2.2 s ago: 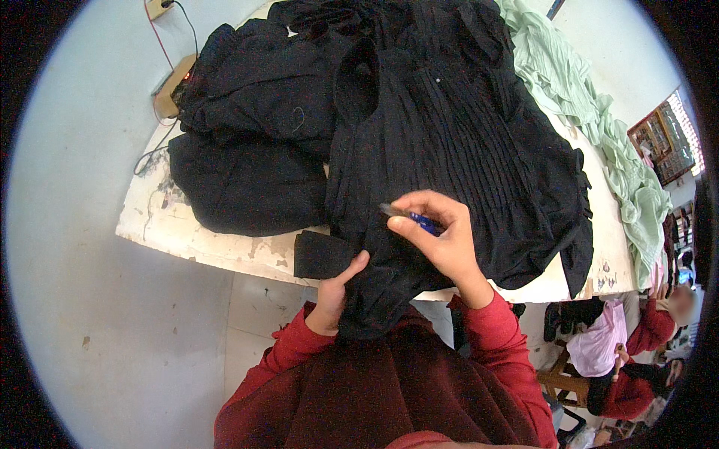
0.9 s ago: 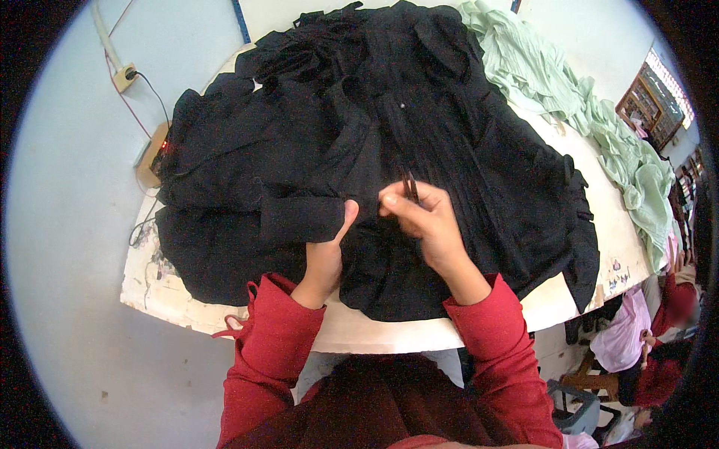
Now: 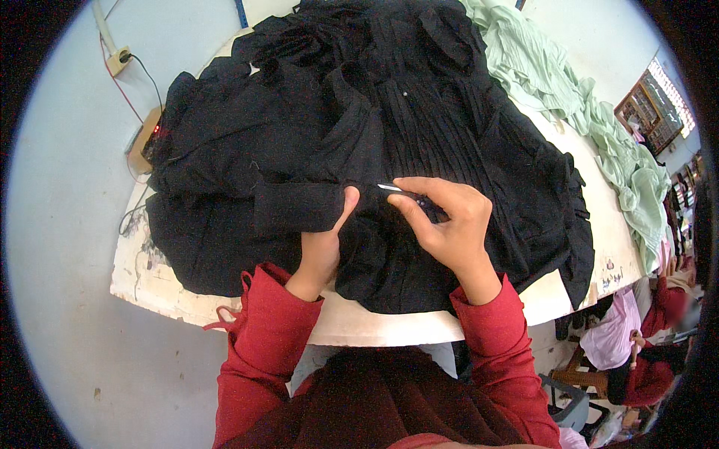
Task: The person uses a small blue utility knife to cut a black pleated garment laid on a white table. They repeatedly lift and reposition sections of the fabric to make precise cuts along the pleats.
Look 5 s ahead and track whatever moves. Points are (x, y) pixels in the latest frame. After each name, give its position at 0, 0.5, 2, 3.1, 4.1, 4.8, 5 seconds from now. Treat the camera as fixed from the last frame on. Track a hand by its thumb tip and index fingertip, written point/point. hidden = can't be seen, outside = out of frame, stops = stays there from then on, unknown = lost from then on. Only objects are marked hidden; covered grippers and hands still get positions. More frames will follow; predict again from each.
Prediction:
small blue thread snips: (411, 198) (409, 205) (394, 200) (396, 198) (396, 196) (401, 191) (405, 192)
left hand: (354, 192)/(349, 183) (350, 203)/(346, 192) outside (313, 407)/(313, 401) (326, 387)/(327, 364) outside/(505, 412) outside/(550, 423)
right hand: (395, 197)/(403, 183) (372, 212)/(382, 167) (365, 210)/(374, 183) (366, 209)/(375, 182) (365, 205)/(373, 179) (371, 204)/(379, 178) (373, 202)/(381, 178)

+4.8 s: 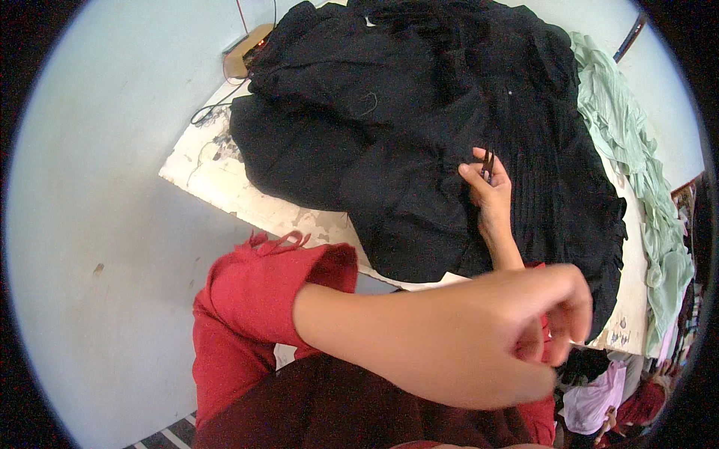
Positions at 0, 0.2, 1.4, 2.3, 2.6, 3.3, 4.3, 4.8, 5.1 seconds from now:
left hand: (536, 392)/(567, 342) (574, 426)/(596, 368) (536, 423)/(552, 405) (492, 260)/(489, 253) (406, 278)/(393, 270) (301, 348)/(295, 342) (295, 275)/(290, 261) outside/(265, 348) (380, 365)/(406, 355)

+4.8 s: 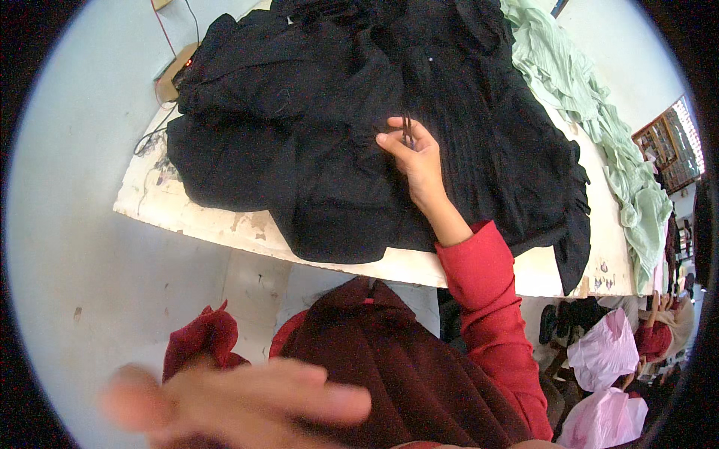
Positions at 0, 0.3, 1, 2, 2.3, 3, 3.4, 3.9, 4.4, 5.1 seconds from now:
small blue thread snips: (408, 135) (410, 136) (416, 136) (413, 134) (418, 130) (422, 128) (417, 132) (413, 139) (411, 140) (383, 255)
left hand: outside/(173, 319) (345, 351)/(370, 337) (290, 338)/(295, 328) outside outside (326, 313)/(409, 285) (333, 318)/(349, 308) (375, 308)/(383, 293) (302, 173)/(270, 137) (330, 183)/(346, 171)
right hand: (382, 140)/(392, 125) (380, 138)/(389, 123) (387, 139)/(396, 124) (385, 135)/(393, 120) (388, 135)/(396, 119) (394, 134)/(402, 119) (390, 136)/(399, 122) (383, 138)/(389, 128) (380, 140)/(383, 131) (355, 247)/(352, 235)

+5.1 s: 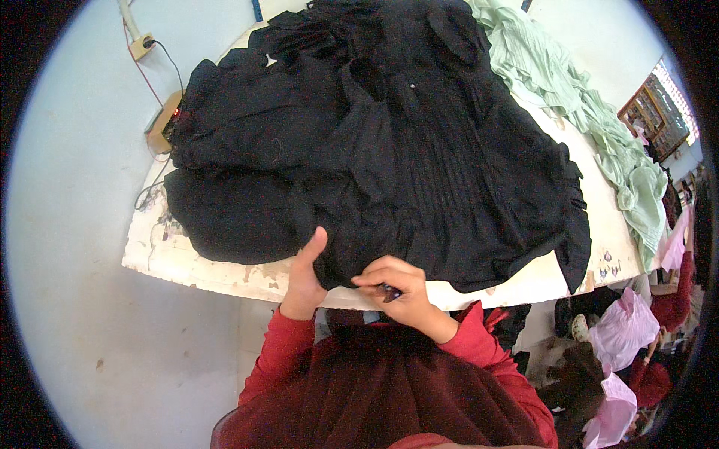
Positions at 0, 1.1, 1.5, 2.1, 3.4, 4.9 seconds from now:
small blue thread snips: (389, 292) (411, 209) (398, 210) (404, 208) (408, 216) (376, 224)
left hand: (327, 232)/(341, 215) (346, 246)/(360, 231) (346, 249)/(363, 235) (348, 252)/(365, 232) (365, 258)/(361, 240) (323, 233)/(365, 223)
right hand: (360, 288)/(356, 278) (390, 216)/(395, 186) (379, 218)/(383, 202) (382, 215)/(387, 199) (386, 223)/(392, 203) (364, 233)/(364, 213)

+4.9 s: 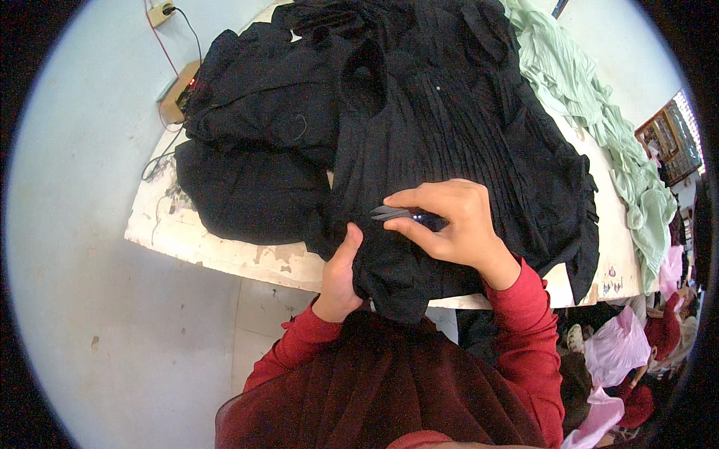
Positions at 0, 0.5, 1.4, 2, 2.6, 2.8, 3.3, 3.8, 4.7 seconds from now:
small blue thread snips: (404, 216) (416, 205) (440, 238) (427, 247) (435, 237) (435, 235) (422, 233) (426, 235) (437, 238)
left hand: (344, 219)/(388, 212) (356, 226)/(384, 213) (352, 232)/(383, 218) (376, 249)/(380, 224) (382, 253)/(384, 227) (387, 255)/(388, 233) (385, 257)/(392, 231) (385, 256)/(388, 235) (355, 249)/(398, 229)
right hand: (391, 224)/(393, 203) (398, 217)/(400, 195) (404, 232)/(404, 235) (411, 250)/(419, 229) (408, 244)/(415, 219) (409, 227)/(412, 209) (400, 249)/(403, 209) (411, 241)/(416, 219) (413, 239)/(410, 214)

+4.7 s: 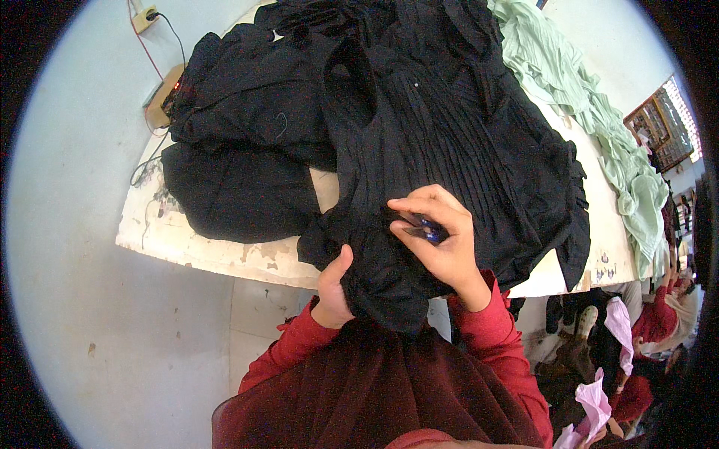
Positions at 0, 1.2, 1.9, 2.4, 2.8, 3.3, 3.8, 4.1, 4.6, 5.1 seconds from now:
black pleated garment: (429, 153) (430, 152) (427, 154) (428, 154) (428, 151) (399, 160) (381, 82) (431, 143) (434, 156) (414, 162)
small blue thread snips: (420, 228) (401, 235) (411, 227) (414, 225) (430, 200) (426, 131) (522, 46) (500, 112) (394, 267) (440, 257)
left hand: (338, 242)/(381, 221) (332, 244)/(378, 227) (336, 247)/(378, 227) (341, 249)/(379, 228) (338, 248)/(374, 228) (239, 182)/(277, 166) (141, 142)/(150, 122) (348, 209)/(373, 210) (371, 198)/(375, 192) (341, 204)/(356, 196)
right hand: (396, 231)/(391, 205) (392, 227)/(372, 213) (396, 234)/(403, 213) (397, 231)/(402, 213) (402, 204)/(408, 180) (403, 130)/(423, 127) (507, 31)/(509, 37) (476, 120)/(485, 107) (386, 270)/(380, 257) (410, 260)/(409, 250)

